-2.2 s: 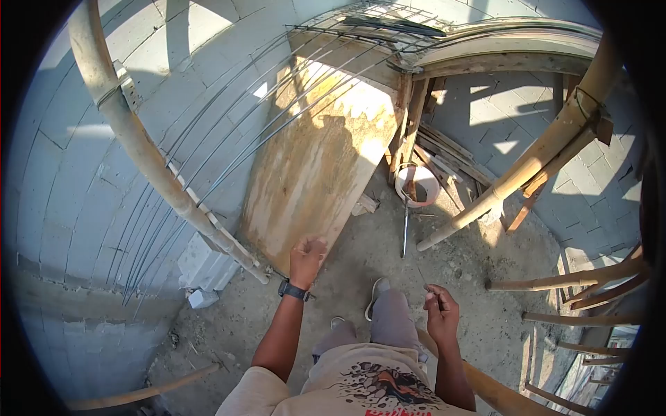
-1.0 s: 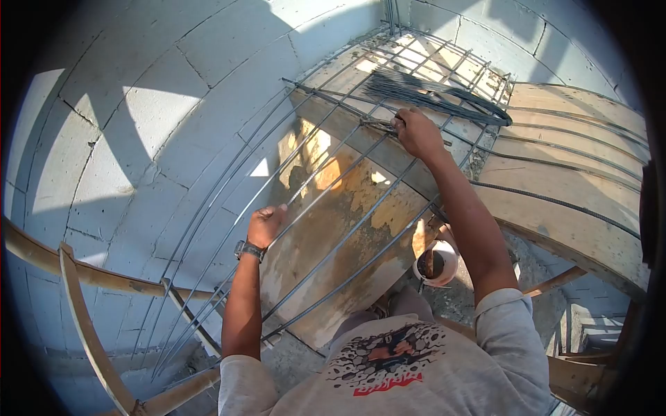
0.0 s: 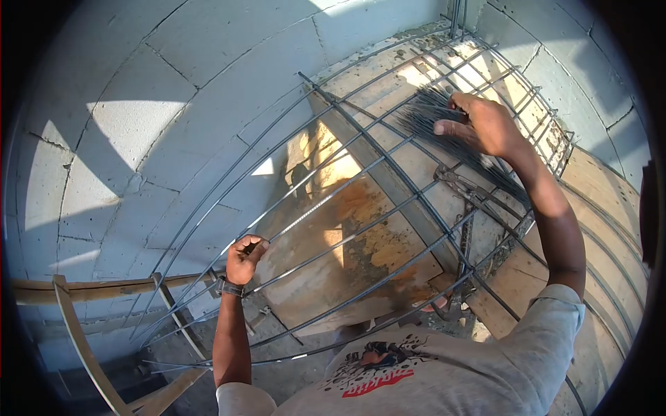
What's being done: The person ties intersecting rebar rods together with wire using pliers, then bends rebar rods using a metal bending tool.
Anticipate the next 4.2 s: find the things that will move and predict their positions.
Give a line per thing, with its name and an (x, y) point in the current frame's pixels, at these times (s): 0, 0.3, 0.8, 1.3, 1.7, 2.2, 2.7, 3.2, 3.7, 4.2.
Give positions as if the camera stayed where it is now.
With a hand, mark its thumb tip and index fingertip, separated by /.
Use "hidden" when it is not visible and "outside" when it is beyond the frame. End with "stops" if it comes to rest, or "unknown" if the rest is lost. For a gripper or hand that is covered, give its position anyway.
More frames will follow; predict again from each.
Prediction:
folded dark tie wire: (445, 107) (383, 100) (389, 91) (387, 96) (369, 112) (356, 116) (376, 48) (374, 34) (345, 114) (346, 114)
left hand: (263, 243)/(265, 245) (328, 184)/(321, 178) (360, 135)/(353, 130) (356, 131)/(347, 131) (357, 136)/(346, 130) (354, 141)/(346, 134) (348, 131)/(352, 141) (346, 129)/(350, 138) (350, 134)/(346, 125) (352, 130)/(348, 126)
right hand: (436, 129)/(458, 117) (391, 91)/(412, 89) (416, 103)/(405, 95) (417, 93)/(397, 88) (386, 100)/(374, 107) (364, 112)/(367, 115) (359, 116)/(359, 109) (348, 141)/(346, 124) (357, 131)/(355, 110) (357, 120)/(358, 109)

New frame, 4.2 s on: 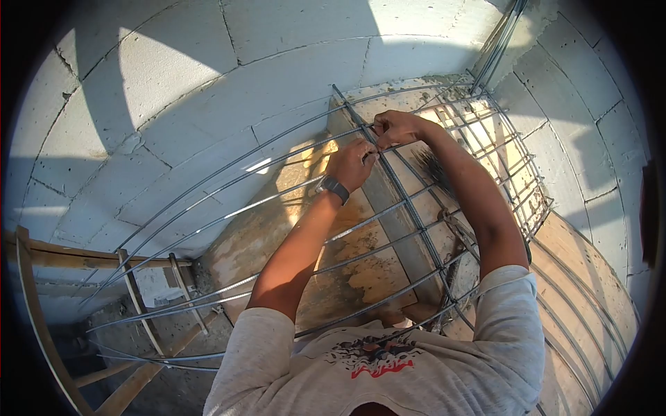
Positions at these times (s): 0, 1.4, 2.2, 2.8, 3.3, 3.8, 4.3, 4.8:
long-handled metal pliers: (458, 229) (458, 229) (458, 229) (458, 229) (462, 232) (453, 202) (424, 135) (409, 134)
folded dark tie wire: (375, 140) (379, 147) (418, 86) (434, 112) (426, 109) (429, 102) (436, 102) (430, 99)
right hand: (382, 148)/(385, 138) (392, 157)/(394, 152) (374, 130)/(374, 129) (397, 149)/(394, 148) (467, 256)/(475, 239) (474, 219)/(468, 203) (439, 136)/(417, 119) (427, 121)/(407, 107)

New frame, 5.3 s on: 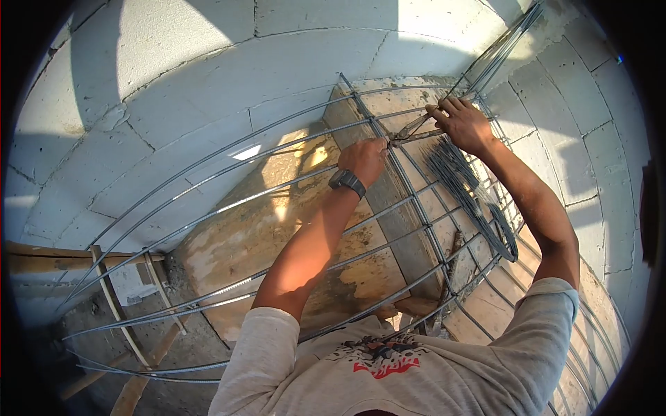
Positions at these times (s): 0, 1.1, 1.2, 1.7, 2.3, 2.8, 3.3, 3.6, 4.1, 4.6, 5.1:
long-handled metal pliers: (418, 130) (423, 143) (423, 137) (429, 152) (433, 154) (426, 137) (433, 144) (431, 149) (428, 138) (420, 131) (427, 141)
folded dark tie wire: (450, 92) (467, 106) (427, 77) (423, 123) (419, 130) (419, 178) (416, 225) (423, 180) (412, 184) (401, 188) (390, 76)
left hand: (387, 151)/(383, 149) (384, 151)/(381, 150) (384, 151)/(382, 150) (395, 164)/(382, 148) (388, 202)/(381, 146) (389, 196)/(383, 147) stops
right hand: (437, 124)/(428, 106) (447, 148)/(450, 134) (446, 136)/(447, 121) (443, 181)/(458, 175) (456, 177)/(460, 170) (456, 122)/(454, 110) (453, 154)/(465, 160) (453, 175)/(464, 157) (469, 157)/(474, 148) (448, 120)/(447, 105) (452, 155)/(471, 153)

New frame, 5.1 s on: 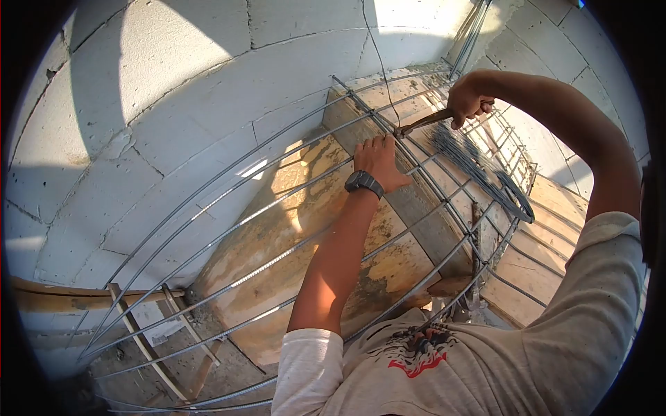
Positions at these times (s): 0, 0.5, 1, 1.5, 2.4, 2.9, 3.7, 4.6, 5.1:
right hand: (454, 129)/(470, 123) (447, 129)/(455, 123) (453, 113)/(456, 104) (456, 116)/(441, 94) (449, 120)/(459, 110) (466, 121)/(464, 112) (456, 111)/(458, 104) (452, 126)/(459, 118) (438, 121)/(467, 116)

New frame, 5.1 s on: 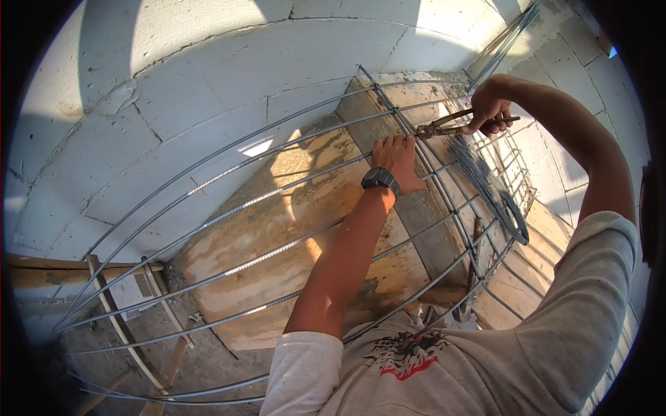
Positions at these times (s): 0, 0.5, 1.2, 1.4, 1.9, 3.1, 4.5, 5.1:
long-handled metal pliers: (450, 124) (443, 112) (456, 141) (451, 121) (461, 123) (444, 146) (446, 121) (454, 129)
folded dark tie wire: hidden hidden (468, 107) (444, 77) hidden hidden hidden hidden
right hand: (464, 133)/(490, 134) (462, 102)/(457, 83) (486, 171)/(485, 159) (474, 119)/(478, 107) (494, 145)/(504, 127) (468, 164)/(455, 144) (462, 111)/(465, 100) (483, 150)/(488, 131)

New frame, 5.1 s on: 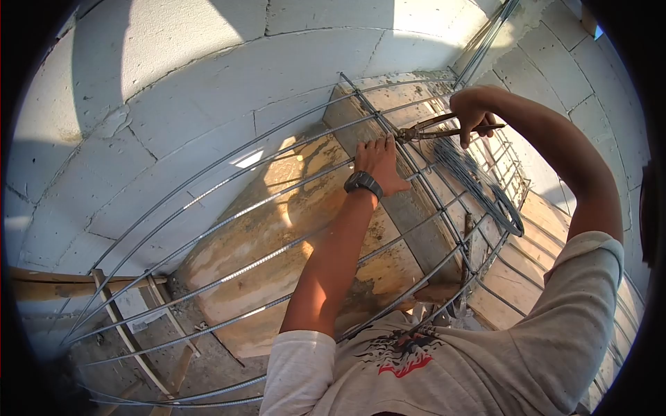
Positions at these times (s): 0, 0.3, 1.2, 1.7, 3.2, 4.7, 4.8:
long-handled metal pliers: (435, 128) (425, 120) (439, 128) (459, 160) (418, 343) (439, 325) (439, 325)
thin tie wire strand: hidden hidden hidden hidden (320, 312) (400, 334) (396, 340)
right hand: (465, 146)/(470, 126) (442, 121)/(434, 99) (443, 122)/(471, 122) (478, 181)/(476, 190) (426, 358)/(402, 337) (420, 339)/(417, 335) (421, 340)/(416, 339)

